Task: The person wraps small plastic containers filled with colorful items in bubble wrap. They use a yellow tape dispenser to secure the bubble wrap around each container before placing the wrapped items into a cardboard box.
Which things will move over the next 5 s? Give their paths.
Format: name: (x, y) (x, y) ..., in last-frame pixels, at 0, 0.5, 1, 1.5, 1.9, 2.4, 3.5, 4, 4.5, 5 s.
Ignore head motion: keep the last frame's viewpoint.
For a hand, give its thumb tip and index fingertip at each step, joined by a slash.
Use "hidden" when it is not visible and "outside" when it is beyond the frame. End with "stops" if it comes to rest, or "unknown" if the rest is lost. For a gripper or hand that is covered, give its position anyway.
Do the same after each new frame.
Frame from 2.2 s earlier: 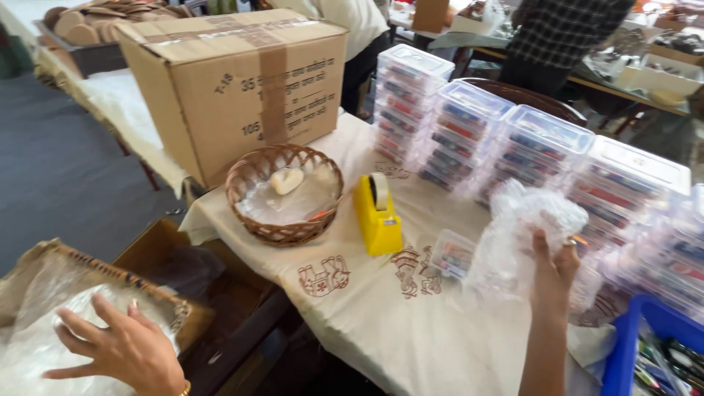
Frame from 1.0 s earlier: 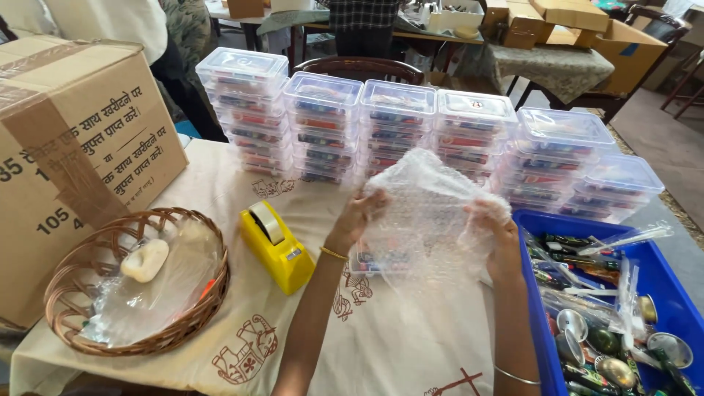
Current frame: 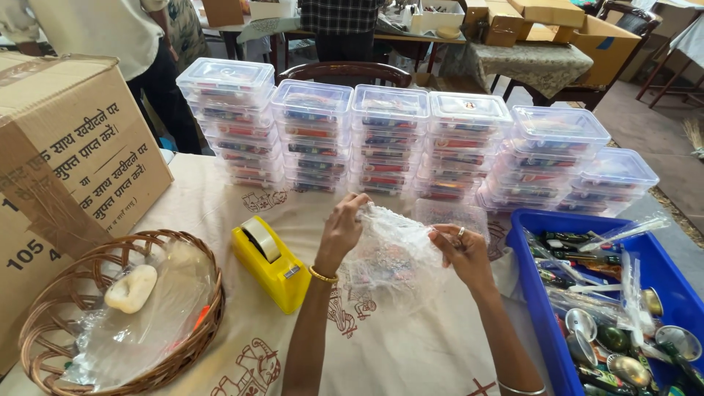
bubble wrap sheet: (394, 251) (387, 237) (393, 238) (400, 248) (411, 269) (409, 278) (408, 312) (391, 260) (396, 252) (393, 240)
left hand: (360, 215)/(363, 195) (410, 242)/(405, 200) (360, 202)/(360, 202) (390, 227)/(375, 207) (412, 232)/(392, 214) (418, 261)/(406, 229) (393, 281)/(388, 263) (383, 221)/(371, 203) (343, 214)/(336, 203) (321, 188)/(306, 165)
right hand: (431, 238)/(428, 231) (422, 245)/(423, 230) (428, 244)/(434, 233) (438, 240)/(441, 235) (415, 270)/(418, 241) (436, 249)/(450, 227) (497, 204)/(507, 199) (425, 237)/(412, 213) (459, 209)/(446, 209) (455, 215)/(452, 206)

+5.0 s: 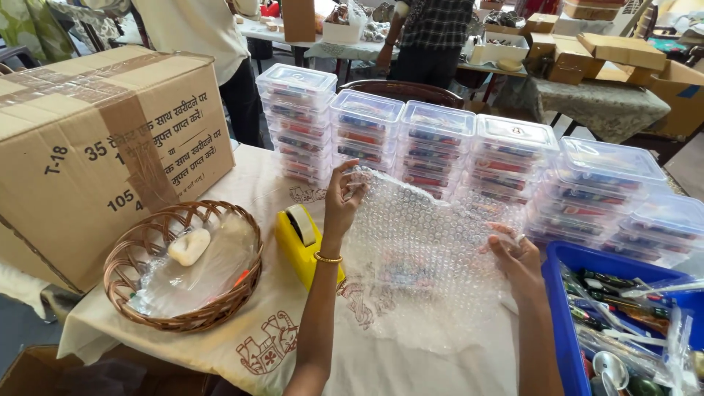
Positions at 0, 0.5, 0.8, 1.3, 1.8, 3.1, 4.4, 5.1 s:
bubble wrap sheet: (429, 247) (478, 251) (434, 219) (361, 205) (368, 222) (398, 263) (399, 282) (415, 300)
small clear plastic container of colorful items: (405, 273) (405, 273) (405, 273) (405, 273) (407, 271) (599, 254) (505, 229) (406, 273)
left hand: (368, 187)/(359, 163) (449, 276)/(454, 223) (436, 234)/(433, 222) (323, 191)/(320, 166) (351, 195)/(352, 172) (336, 270)/(330, 275) (436, 312)/(424, 274) (395, 262)/(386, 254)
right hand: (496, 235)/(494, 227) (514, 238)/(501, 219) (532, 281)/(451, 228) (478, 237)/(477, 226) (401, 303)/(413, 245) (542, 273)/(661, 262) (485, 258)/(521, 216) (456, 267)/(466, 281)

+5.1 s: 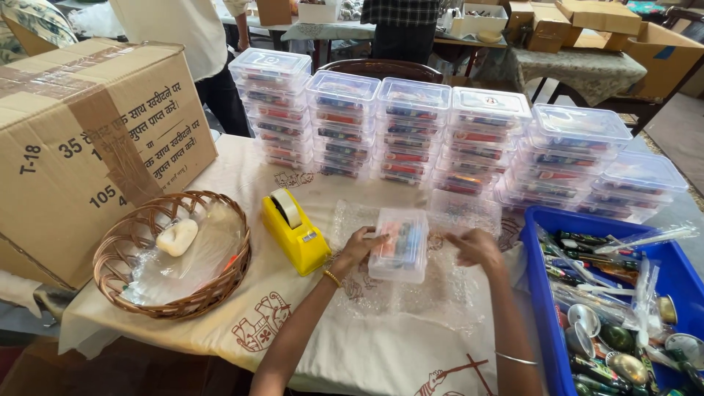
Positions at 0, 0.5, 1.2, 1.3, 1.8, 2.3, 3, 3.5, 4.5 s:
bubble wrap sheet: (407, 270) (407, 270) (407, 270) (409, 268) (409, 270) (395, 264) (392, 259) (395, 258) (395, 263)
small clear plastic container of colorful items: (398, 245) (404, 261) (406, 263) (406, 260) (409, 260) (401, 258) (400, 258) (406, 254) (406, 257)
left hand: (387, 236)/(378, 230) (398, 256)/(379, 255) (398, 256)/(379, 262) (398, 255)/(380, 259) (406, 265)/(383, 232) (398, 265)/(383, 231) (401, 260)/(397, 225) (369, 241)/(348, 218) (377, 251)/(364, 241)
right hand: (446, 236)/(457, 250) (468, 267)/(490, 279) (453, 240)/(452, 246) (447, 236)/(447, 242) (444, 235)/(440, 241) (448, 221)/(441, 235) (416, 256)/(416, 241) (416, 257)/(428, 230) (407, 282)/(410, 235)

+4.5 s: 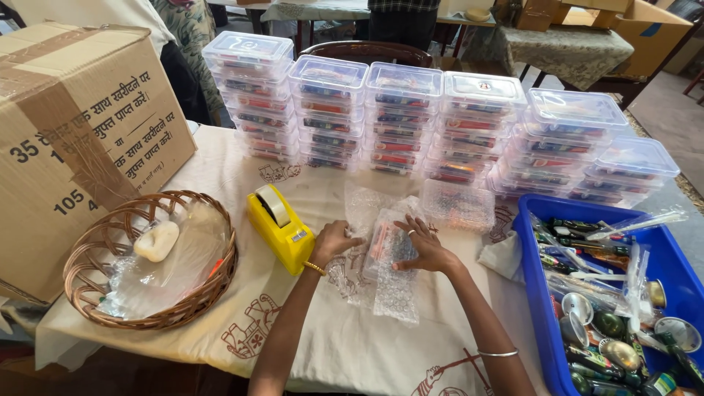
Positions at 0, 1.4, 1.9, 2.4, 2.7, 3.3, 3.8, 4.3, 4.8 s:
bubble wrap sheet: (383, 253) (390, 256) (389, 258) (395, 264) (398, 254) (401, 252) (389, 243) (405, 238) (405, 237)
small clear plastic container of colorful items: (393, 246) (395, 249) (393, 251) (399, 251) (397, 242) (399, 239) (391, 231) (403, 230) (402, 230)
left hand: (364, 241)/(350, 231) (382, 256)/(386, 231) (385, 259)/(391, 222) (395, 263)/(396, 224) (398, 261)/(382, 222) (402, 259)/(381, 215) (403, 257)/(377, 213) (413, 253)/(385, 206) (414, 249)/(387, 206)
right hand: (395, 272)/(397, 223) (433, 228)/(426, 187) (410, 253)/(432, 203) (403, 248)/(426, 228) (402, 235)/(416, 218) (402, 252)/(411, 212) (388, 240)/(400, 211) (301, 216)/(308, 225) (303, 202)/(302, 207)

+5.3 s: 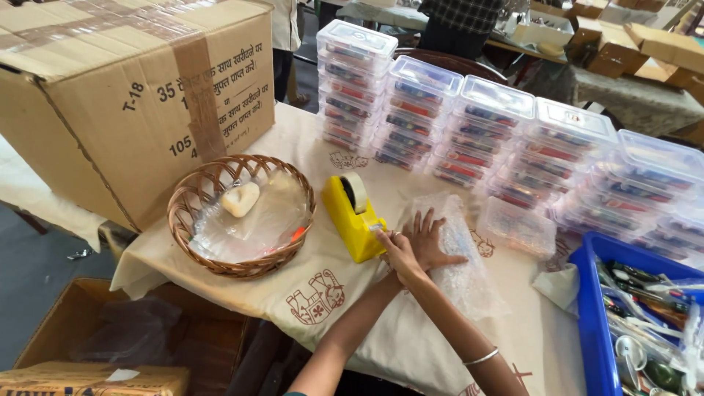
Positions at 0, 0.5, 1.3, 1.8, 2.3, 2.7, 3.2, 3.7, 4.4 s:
bubble wrap sheet: (460, 253) (458, 254) (446, 260) (442, 263) (443, 263) (445, 262) (457, 254) (462, 236) (464, 241)
small clear plastic container of colorful items: (456, 244) (457, 249) (446, 249) (445, 255) (444, 256) (446, 257) (460, 246) (463, 236) (463, 245)
left hand: (463, 261)/(440, 217) (451, 262)/(435, 220) (456, 273)/(437, 222) (453, 273)/(436, 223) (455, 275)/(435, 224) (453, 273)/(434, 222) (455, 277)/(457, 203) (457, 230)/(449, 195) (473, 217)/(464, 206)
right hand: (380, 233)/(380, 241) (469, 263)/(446, 220) (452, 238)/(457, 233) (444, 249)/(470, 245) (448, 243)/(467, 246) (455, 251)/(464, 243) (454, 229)/(467, 228) (470, 225)/(481, 207) (488, 219)/(498, 217)

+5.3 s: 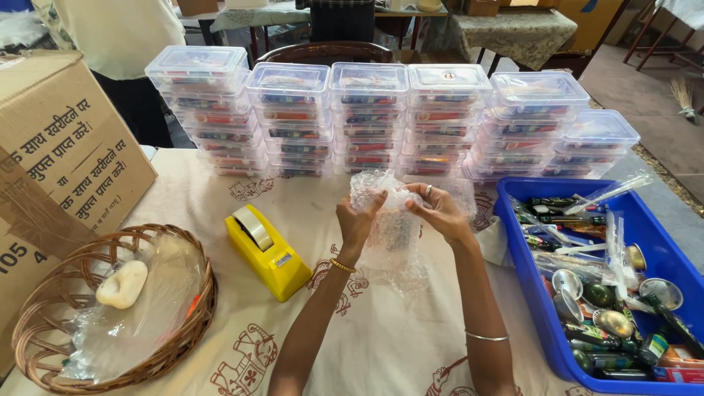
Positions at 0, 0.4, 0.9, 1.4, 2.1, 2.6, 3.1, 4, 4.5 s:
left hand: (385, 192)/(379, 190) (391, 198)/(382, 194) (357, 187)/(361, 178) (384, 205)/(383, 189) (389, 201)/(379, 184) (389, 204)/(386, 190) (389, 203)/(382, 191) (388, 207)/(373, 174) (387, 205)/(373, 182)
right hand: (405, 203)/(405, 191) (397, 208)/(404, 184) (398, 199)/(406, 195) (399, 196)/(405, 190) (417, 205)/(408, 178) (397, 201)/(395, 187) (398, 198)/(397, 186) (391, 208)/(394, 206) (396, 195)/(418, 175)

